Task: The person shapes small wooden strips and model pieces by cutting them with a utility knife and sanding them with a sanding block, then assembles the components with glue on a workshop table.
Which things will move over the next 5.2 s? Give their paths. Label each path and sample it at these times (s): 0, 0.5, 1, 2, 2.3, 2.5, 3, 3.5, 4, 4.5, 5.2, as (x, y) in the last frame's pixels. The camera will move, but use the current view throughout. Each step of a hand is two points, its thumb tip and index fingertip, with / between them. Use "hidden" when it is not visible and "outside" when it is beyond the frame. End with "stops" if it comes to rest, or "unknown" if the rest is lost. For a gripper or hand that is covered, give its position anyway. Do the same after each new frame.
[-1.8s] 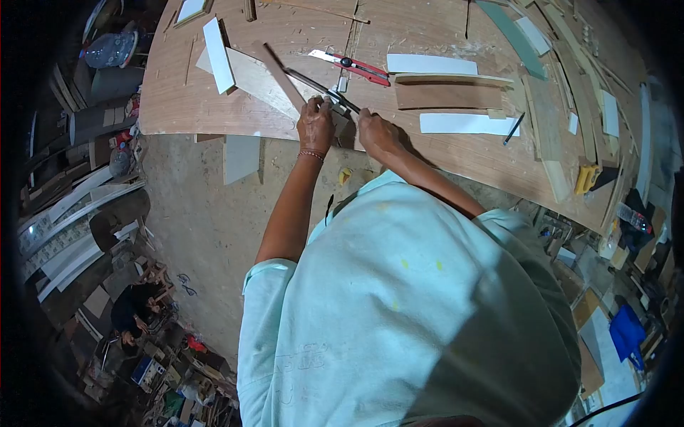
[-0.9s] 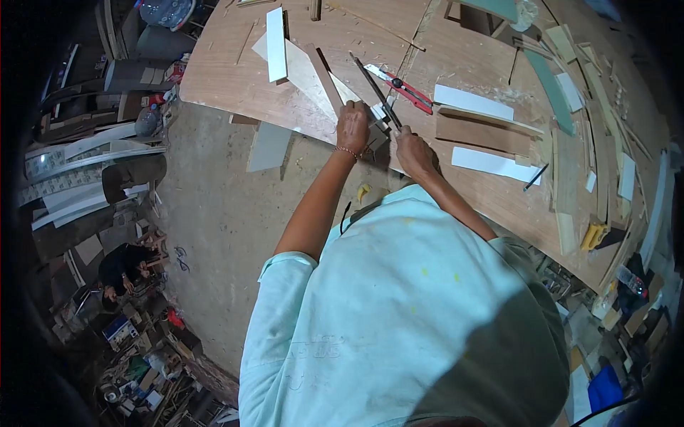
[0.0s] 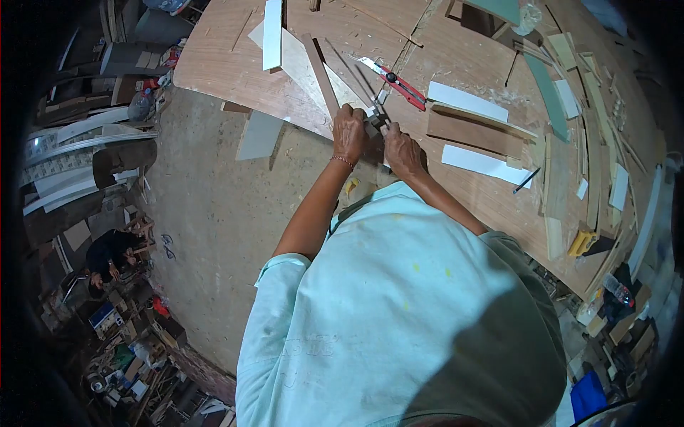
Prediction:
hacksaw blade: (368, 92) (363, 90) (363, 89) (362, 86) (365, 90) (366, 90) (367, 90) (359, 87) (359, 91) (359, 88) (351, 80)

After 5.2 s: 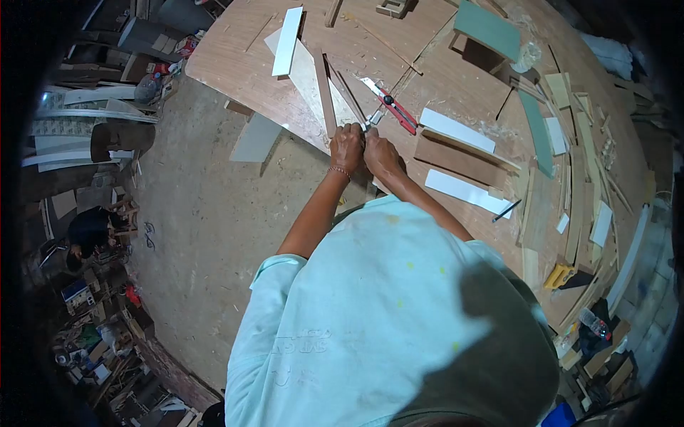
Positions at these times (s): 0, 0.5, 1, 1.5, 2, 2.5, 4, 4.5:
hacksaw blade: (351, 97) (352, 101) (356, 102) (356, 110) (360, 115) (361, 114) (346, 104) (347, 106)
right hand: (373, 142)/(375, 142) (370, 139)/(374, 140) (376, 145)/(379, 146) (377, 149)/(380, 150) (379, 155)/(383, 155) (382, 155)/(384, 156) (370, 145)/(373, 147) (371, 148)/(377, 151)

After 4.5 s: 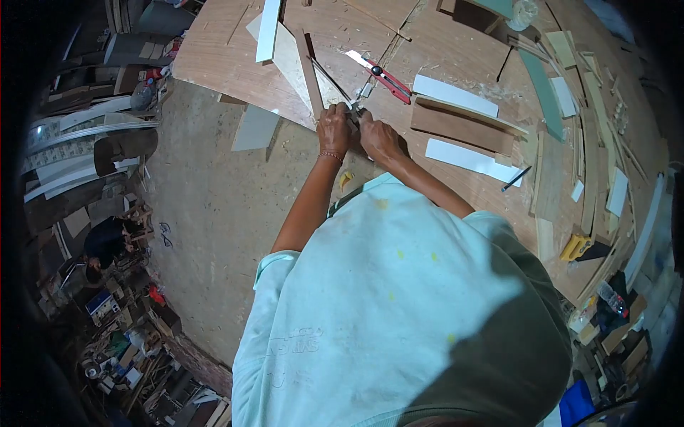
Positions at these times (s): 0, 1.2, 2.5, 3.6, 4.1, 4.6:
hacksaw blade: (332, 82) (333, 81) (328, 71) (335, 75) (340, 82) (347, 88)
right hand: (363, 122)/(370, 124) (362, 120)/(367, 120) (363, 110)/(366, 110) (368, 116)/(373, 117) (374, 122)/(377, 123) (380, 127)/(382, 130)

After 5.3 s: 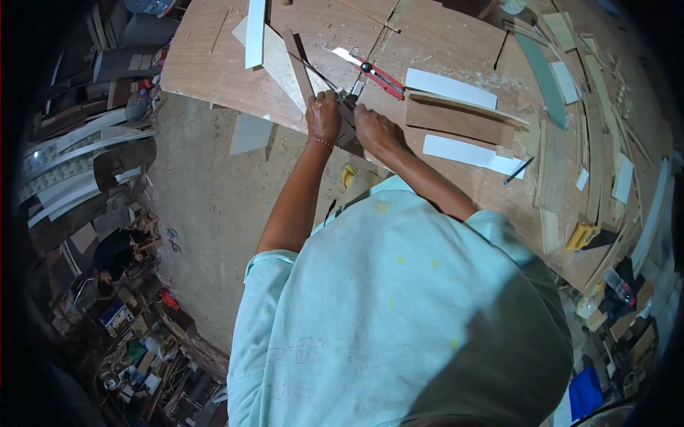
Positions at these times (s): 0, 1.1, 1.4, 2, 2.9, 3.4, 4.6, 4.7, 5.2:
hacksaw blade: (322, 79) (322, 77) (321, 77) (317, 72) (313, 75) (312, 75) (342, 96) (336, 91) (324, 79)
right hand: (362, 116)/(366, 116) (360, 114)/(365, 116) (359, 114)/(365, 116) (356, 109)/(360, 109) (357, 108)/(360, 110) (357, 109)/(361, 110) (373, 125)/(379, 126) (367, 119)/(373, 120) (360, 113)/(366, 113)

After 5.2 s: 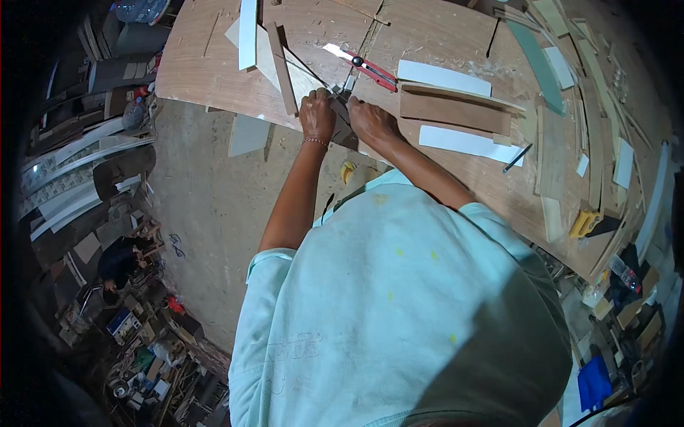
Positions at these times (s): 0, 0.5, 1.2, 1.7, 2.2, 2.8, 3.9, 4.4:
hacksaw blade: (315, 75) (317, 80) (351, 68) (317, 70) (291, 85) (283, 80) (286, 73) (288, 74)
small white block: (330, 95) (331, 95) (323, 98) (330, 102) (310, 126) (303, 94) stops
left hand: (326, 100)/(324, 98) (325, 102)/(325, 97) (323, 102)/(319, 97) (329, 105)/(332, 98) (300, 127)/(314, 104) (318, 122)/(286, 102) (304, 112)/(299, 95) (293, 111)/(294, 95)
right hand: (353, 107)/(359, 107) (357, 111)/(362, 113) (374, 108)/(385, 108) (344, 108)/(343, 93) (308, 143)/(299, 103) (308, 95)/(298, 70) (293, 114)/(291, 76) (305, 90)/(300, 71)

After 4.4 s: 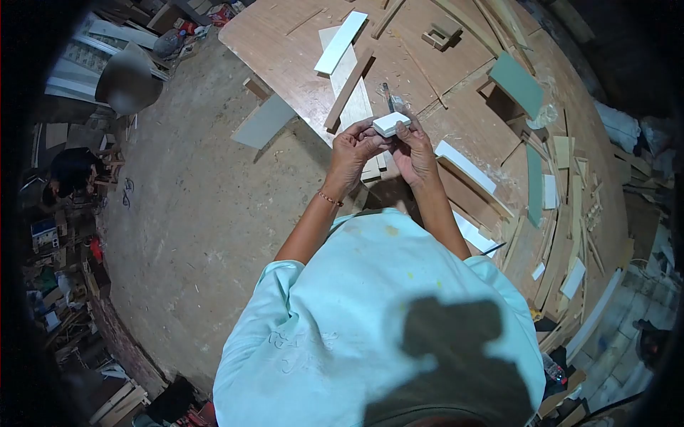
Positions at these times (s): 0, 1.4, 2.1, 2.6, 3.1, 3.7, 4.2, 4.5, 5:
hacksaw blade: (390, 105) (391, 108) (394, 107) (395, 107) (400, 109) (416, 117) (405, 126) (394, 111) (393, 107)
small white block: (391, 124) (381, 128) (379, 130) (381, 132) (388, 130) (391, 142) (407, 164) (388, 146) (375, 133)
left hand: (379, 134)/(379, 122) (365, 131)/(368, 124) (364, 133)/(372, 129) (373, 131)/(378, 128) (394, 142)/(370, 108) (395, 151)/(375, 116) (406, 166)/(405, 154) (367, 166)/(374, 138) (366, 141)/(370, 129)
right hand: (399, 125)/(396, 108) (387, 132)/(387, 111) (373, 141)/(392, 104) (384, 142)/(391, 109) (390, 143)/(404, 107) (393, 153)/(399, 136) (408, 177)/(418, 159) (374, 150)/(395, 140) (380, 125)/(383, 126)

